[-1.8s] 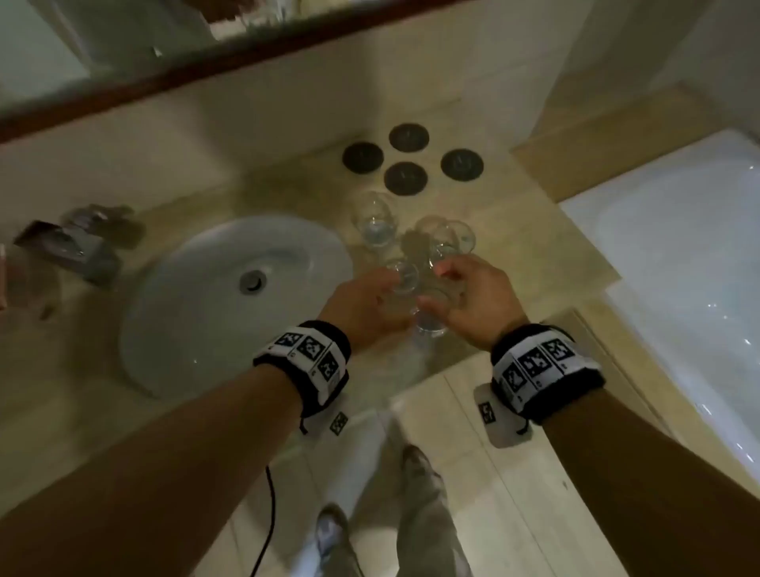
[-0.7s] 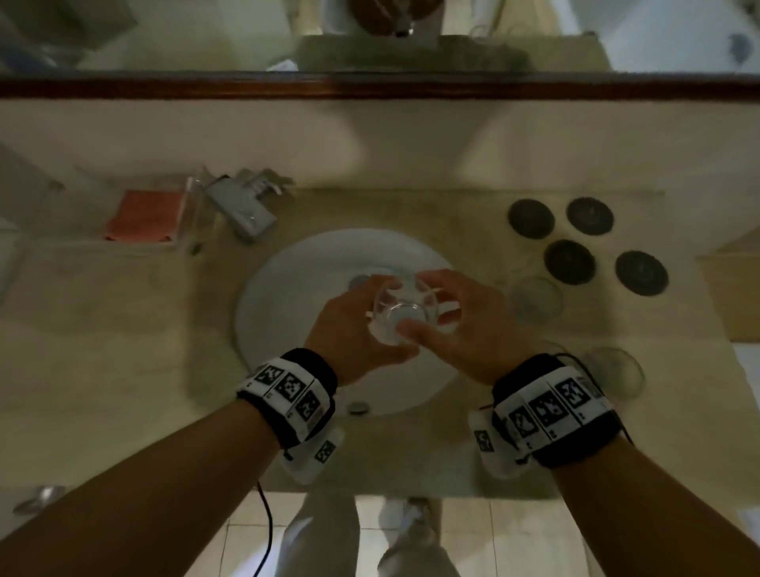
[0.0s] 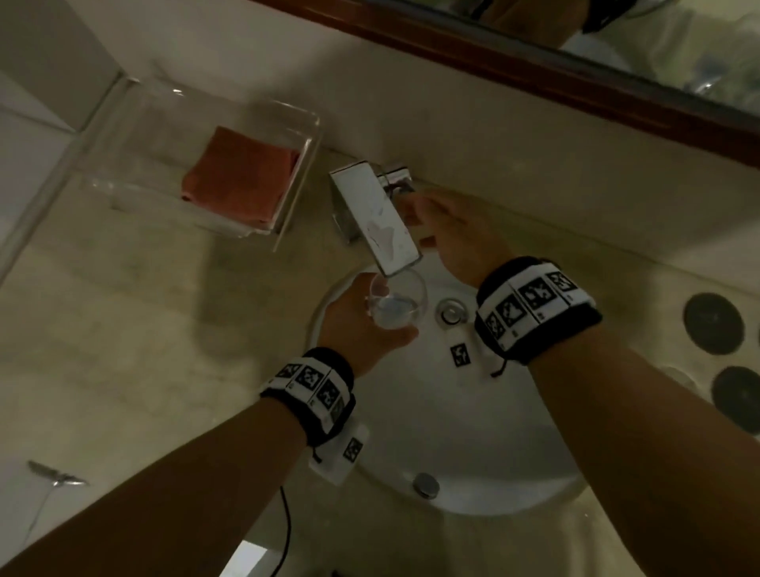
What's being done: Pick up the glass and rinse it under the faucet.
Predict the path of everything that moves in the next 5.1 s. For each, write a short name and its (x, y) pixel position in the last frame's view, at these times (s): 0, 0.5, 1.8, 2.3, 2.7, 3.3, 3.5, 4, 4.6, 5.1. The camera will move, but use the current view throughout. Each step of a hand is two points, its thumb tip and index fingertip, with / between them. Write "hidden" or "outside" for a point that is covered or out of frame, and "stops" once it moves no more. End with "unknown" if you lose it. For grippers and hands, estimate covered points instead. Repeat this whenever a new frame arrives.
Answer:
clear drinking glass: (395, 300) (396, 290) (397, 299) (399, 292) (403, 326) (391, 308) (394, 307) (392, 313) (397, 312) (399, 354)
left hand: (414, 332)/(387, 293) (412, 318)/(387, 267) (408, 326)/(388, 290) (417, 324)/(398, 285) (399, 288)/(406, 321) (394, 278)/(406, 283) (386, 281)/(401, 275) (403, 277)/(397, 296) (424, 291)/(402, 280) (422, 303)/(403, 341)
right hand: (420, 196)/(397, 213) (443, 273)/(428, 246) (401, 317)/(408, 288) (404, 314)/(416, 278) (412, 279)/(425, 333) (404, 267)/(403, 285) (406, 266)/(401, 273) (398, 278)/(399, 280) (423, 245)/(447, 204) (413, 247)/(425, 221)

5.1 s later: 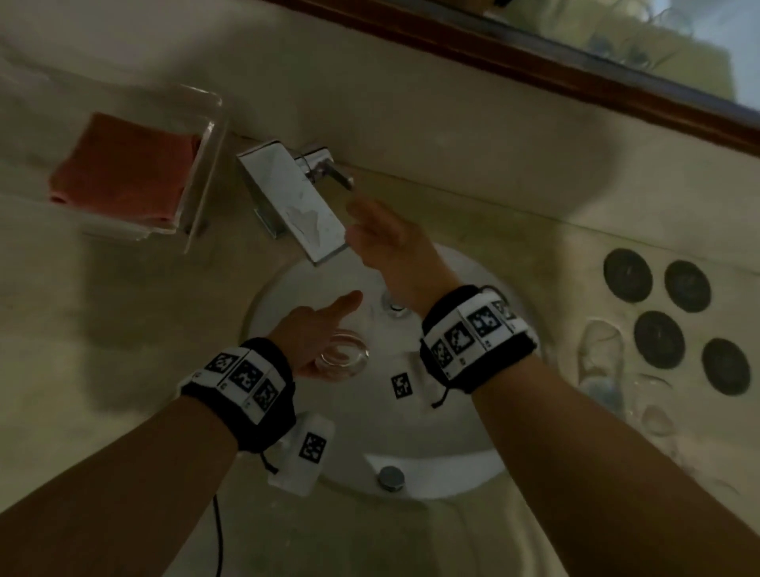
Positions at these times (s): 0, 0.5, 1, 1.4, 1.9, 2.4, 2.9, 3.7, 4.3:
clear drinking glass: (344, 347) (484, 425) (570, 534) (590, 545) hidden hidden hidden hidden hidden
clear drinking glass: hidden (672, 516) (680, 525) (672, 518) (755, 552) (387, 356) (329, 306) (343, 284) (344, 332)
left hand: (361, 290)/(348, 333) (520, 467)/(486, 392) outside/(594, 504) outside/(620, 521) (637, 564)/(614, 422) (407, 392)/(400, 310) (358, 330)/(331, 281) (354, 313)/(336, 255) (342, 286)/(332, 332)
right hand: (341, 230)/(353, 202) (538, 400)/(546, 381) (623, 505)/(668, 471) (617, 498)/(673, 460) (649, 520)/(734, 455) (399, 316)/(427, 286) (337, 171)/(354, 183) (339, 320)/(355, 262) (347, 295)/(355, 338)

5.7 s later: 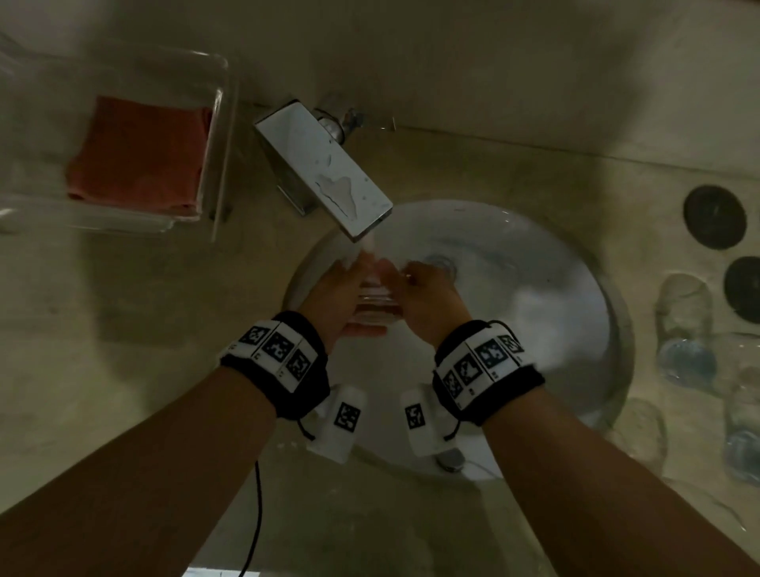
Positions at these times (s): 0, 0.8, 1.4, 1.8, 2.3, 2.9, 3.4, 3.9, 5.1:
clear drinking glass: (376, 297) (370, 270) (369, 274) (384, 325) (554, 394) (660, 414) (669, 416) (677, 420) (677, 420)
clear drinking glass: (746, 454) (746, 454) (746, 454) (746, 454) (746, 454) (746, 454) (746, 454) outside (371, 251)
chrome faucet lever: (374, 121) (374, 121) (374, 122) (371, 135) (371, 135) hidden hidden hidden (359, 125)
left hand: (375, 248)/(388, 273) (394, 264)/(380, 262) (396, 293)/(375, 259) (414, 289)/(402, 306) (582, 469)/(586, 387) (683, 492)/(710, 408) (684, 467)/(703, 405) (685, 398)/(743, 387) (403, 282)/(362, 223)
right hand: (375, 256)/(379, 277) (381, 237)/(378, 231) (397, 144)/(388, 125) (397, 206)/(401, 192) (649, 433)/(655, 399) outside outside outside (360, 121)/(380, 142)

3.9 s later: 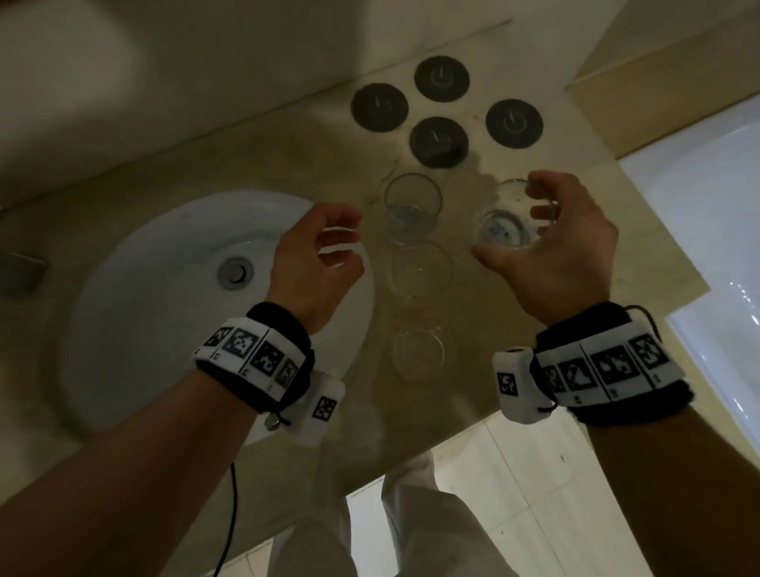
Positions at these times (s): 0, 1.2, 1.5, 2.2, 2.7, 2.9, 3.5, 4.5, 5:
clear drinking glass: (513, 218) (97, 291) (109, 290) (126, 292) (176, 323) (163, 319) (158, 313) (134, 296) (178, 344)
left hand: (358, 255)/(359, 223) (91, 301)/(29, 275) (111, 305)/(30, 277) (121, 306)/(77, 281) (107, 294)/(157, 327) (94, 289)/(135, 315) (107, 305)/(121, 318) (112, 310)/(83, 281) (133, 303)/(158, 336)
right hand: (472, 237)/(533, 173) outside/(6, 205) outside/(25, 184) (111, 324)/(106, 274) (116, 298)/(166, 326) (103, 291)/(157, 320) (105, 307)/(143, 305) (140, 314)/(114, 274) (23, 239)/(17, 180)

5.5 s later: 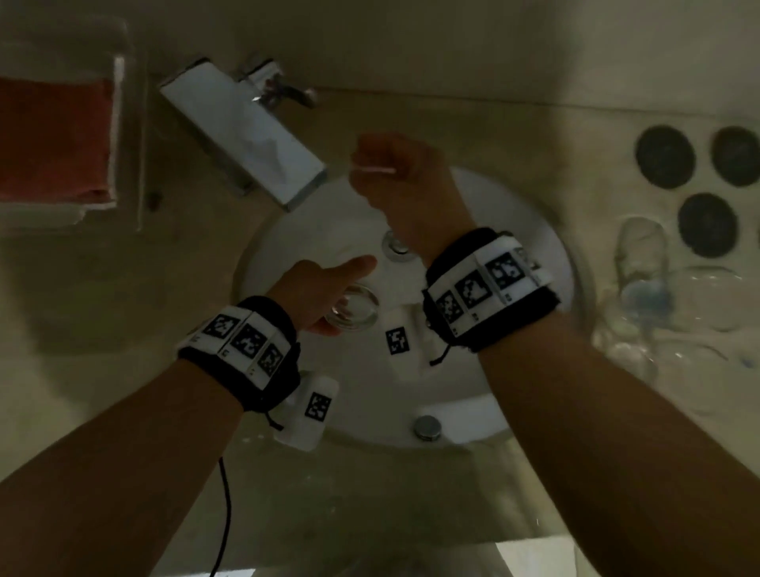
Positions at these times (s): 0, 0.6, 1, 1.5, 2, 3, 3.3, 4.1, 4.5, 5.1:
clear drinking glass: (354, 301) (574, 231) (626, 223) (636, 224) (638, 230) stops
clear drinking glass: (671, 302) (671, 302) (695, 288) (683, 287) (689, 262) (334, 248) (332, 238) (334, 230) (346, 291) (330, 255)
left hand: (370, 255)/(357, 291) (633, 287)/(585, 212) (664, 277)/(649, 200) (657, 269)/(663, 197) (690, 314)/(729, 177) (354, 276)/(321, 221) (357, 268)/(324, 218) (352, 260)/(322, 206) (333, 232)/(354, 270) (321, 227)/(335, 239)
right hand: (346, 176)/(355, 146) (700, 275)/(729, 252) (689, 293)/(738, 259) (686, 288)/(713, 275) (675, 275)/(737, 221) (320, 136)/(288, 107) (337, 130)/(320, 90) (328, 268)/(346, 203) (335, 253)/(351, 294) (338, 233)/(346, 250)

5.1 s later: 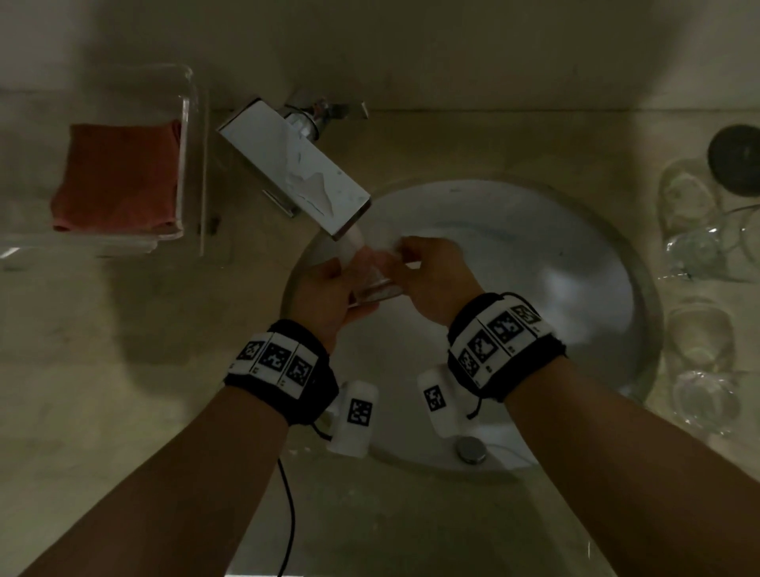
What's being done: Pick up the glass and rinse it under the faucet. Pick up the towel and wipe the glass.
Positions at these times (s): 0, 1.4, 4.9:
left hand: (365, 247)/(378, 257) (387, 272)/(372, 241) (130, 180)/(123, 166)
right hand: (382, 253)/(390, 268) (396, 265)/(389, 215) (146, 179)/(138, 169)

